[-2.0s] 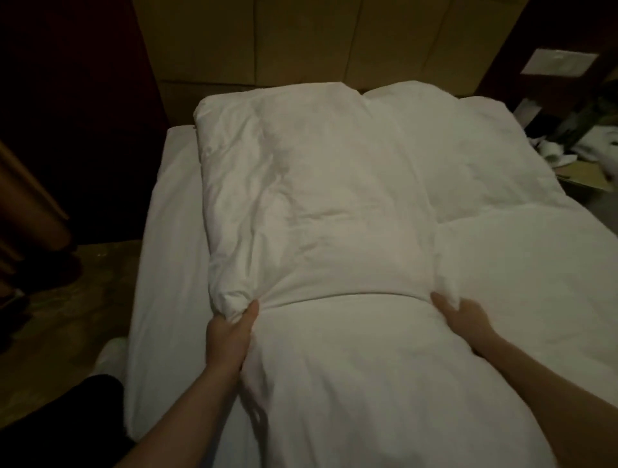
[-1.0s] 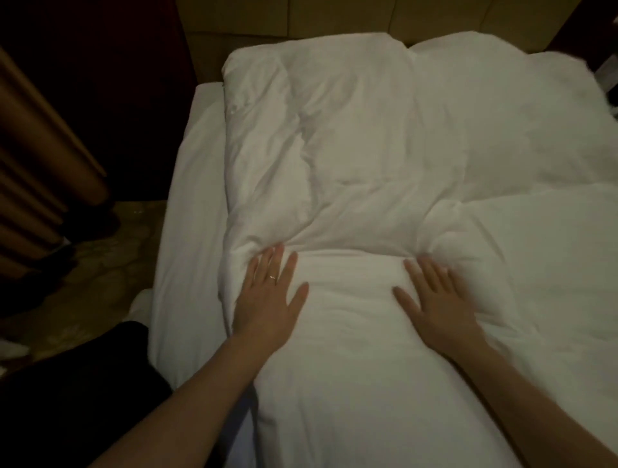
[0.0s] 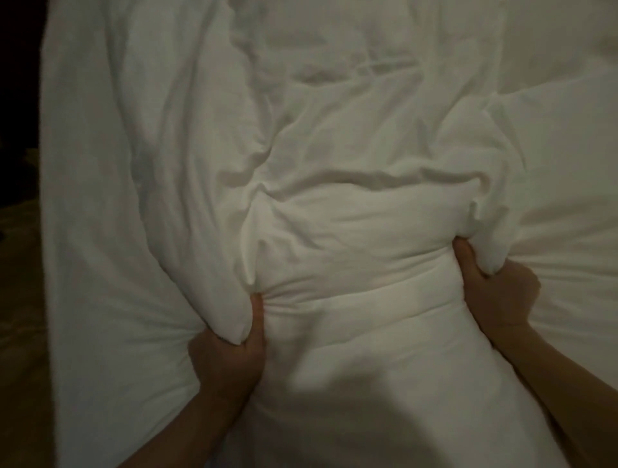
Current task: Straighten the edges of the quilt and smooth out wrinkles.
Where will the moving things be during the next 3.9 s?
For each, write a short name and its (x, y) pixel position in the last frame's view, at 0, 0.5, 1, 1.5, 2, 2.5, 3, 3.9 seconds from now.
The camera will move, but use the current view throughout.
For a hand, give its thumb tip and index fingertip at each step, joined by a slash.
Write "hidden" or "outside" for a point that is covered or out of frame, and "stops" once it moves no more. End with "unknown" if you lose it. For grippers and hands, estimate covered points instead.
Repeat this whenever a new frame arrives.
white quilt: (406, 232) (488, 319) (580, 413) outside outside outside (477, 291) outside
left hand: (256, 298)/(250, 335) (261, 401)/(209, 373) (289, 464)/(269, 464) outside outside outside/(378, 408) (287, 293)/(272, 237) outside
right hand: (464, 240)/(482, 283) (511, 318)/(493, 318) (571, 465)/(553, 428) outside outside (437, 436)/(435, 370) (350, 308)/(347, 256) outside

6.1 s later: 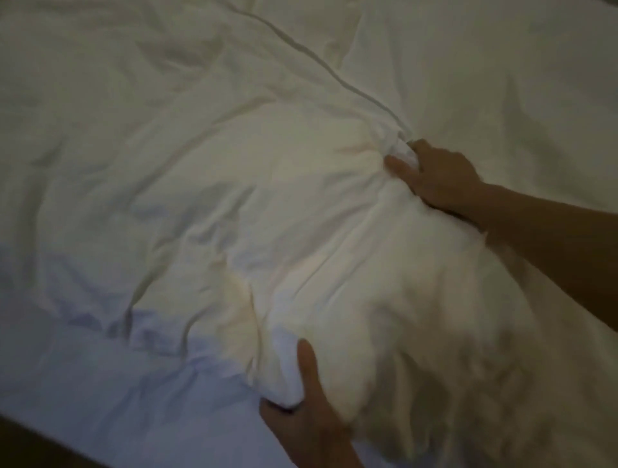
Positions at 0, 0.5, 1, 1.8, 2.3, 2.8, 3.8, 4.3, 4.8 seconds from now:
white quilt: hidden hidden hidden hidden hidden hidden (494, 253) (504, 292) (509, 274)

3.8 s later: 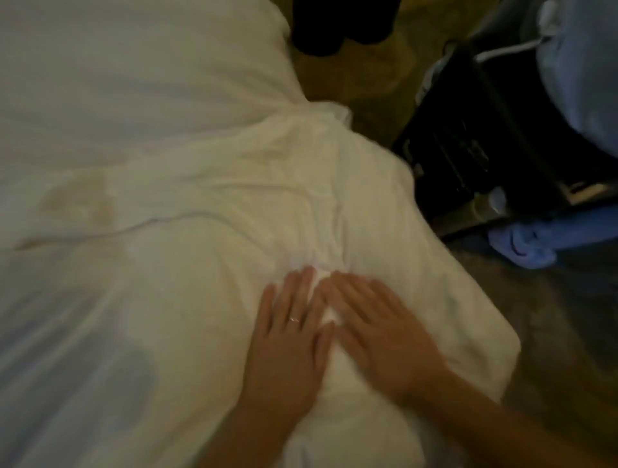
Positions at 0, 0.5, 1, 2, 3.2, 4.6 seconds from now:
white quilt: (183, 232) (197, 264) (151, 261) (98, 263) outside outside
left hand: (331, 327)/(327, 282) outside/(369, 446) (366, 414)/(362, 367) (201, 459)/(180, 404) unknown
right hand: (336, 329)/(324, 290) (428, 380)/(428, 336) (467, 380)/(429, 354) (368, 383)/(386, 328) unknown

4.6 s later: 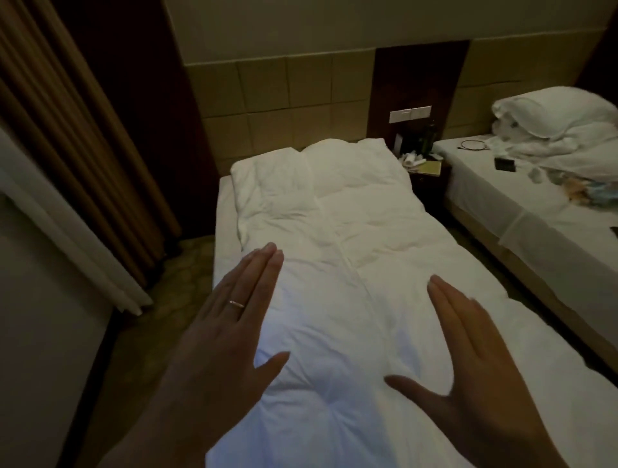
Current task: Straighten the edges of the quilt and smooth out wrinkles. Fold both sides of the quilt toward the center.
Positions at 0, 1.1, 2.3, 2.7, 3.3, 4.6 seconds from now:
white quilt: (357, 265) (357, 265) (357, 265) (357, 265) (588, 390) outside
left hand: (294, 356)/(275, 252) outside outside outside outside outside
right hand: (383, 370)/(425, 277) outside outside outside outside outside

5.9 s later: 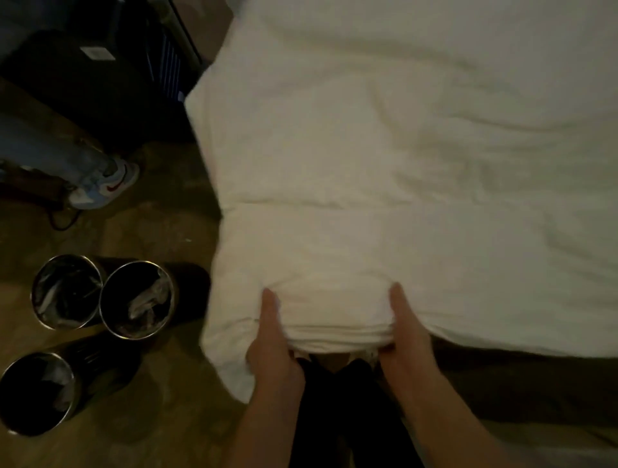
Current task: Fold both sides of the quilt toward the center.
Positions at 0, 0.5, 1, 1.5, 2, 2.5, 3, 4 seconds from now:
white quilt: (425, 154) (460, 172) (598, 153) (586, 173) outside outside outside outside
left hand: (272, 283)/(277, 293) (326, 293)/(278, 281) (464, 280)/(455, 282) (536, 326)/(516, 324) (557, 315)/(528, 304) outside outside outside
right hand: (391, 276)/(373, 285) (493, 278)/(460, 266) (560, 297)/(519, 288) (573, 309)/(538, 314) outside outside outside outside

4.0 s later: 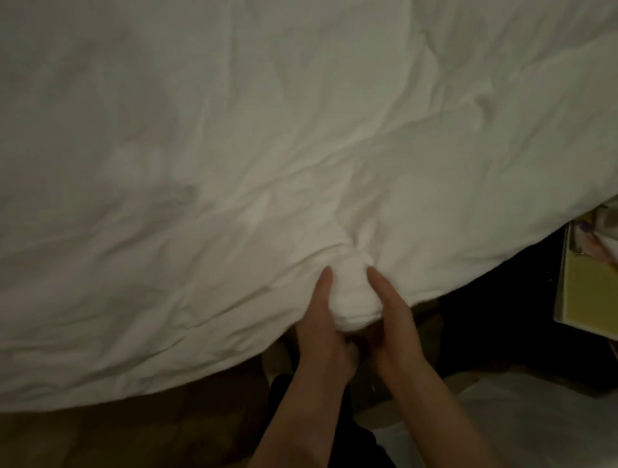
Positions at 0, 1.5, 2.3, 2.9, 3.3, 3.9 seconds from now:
white quilt: (251, 164) (476, 63) (576, 21) (610, 25) (606, 3) outside
left hand: (332, 271)/(333, 273) (554, 159)/(532, 162) outside outside outside outside
right hand: (372, 271)/(358, 269) outside/(613, 120) outside outside outside outside

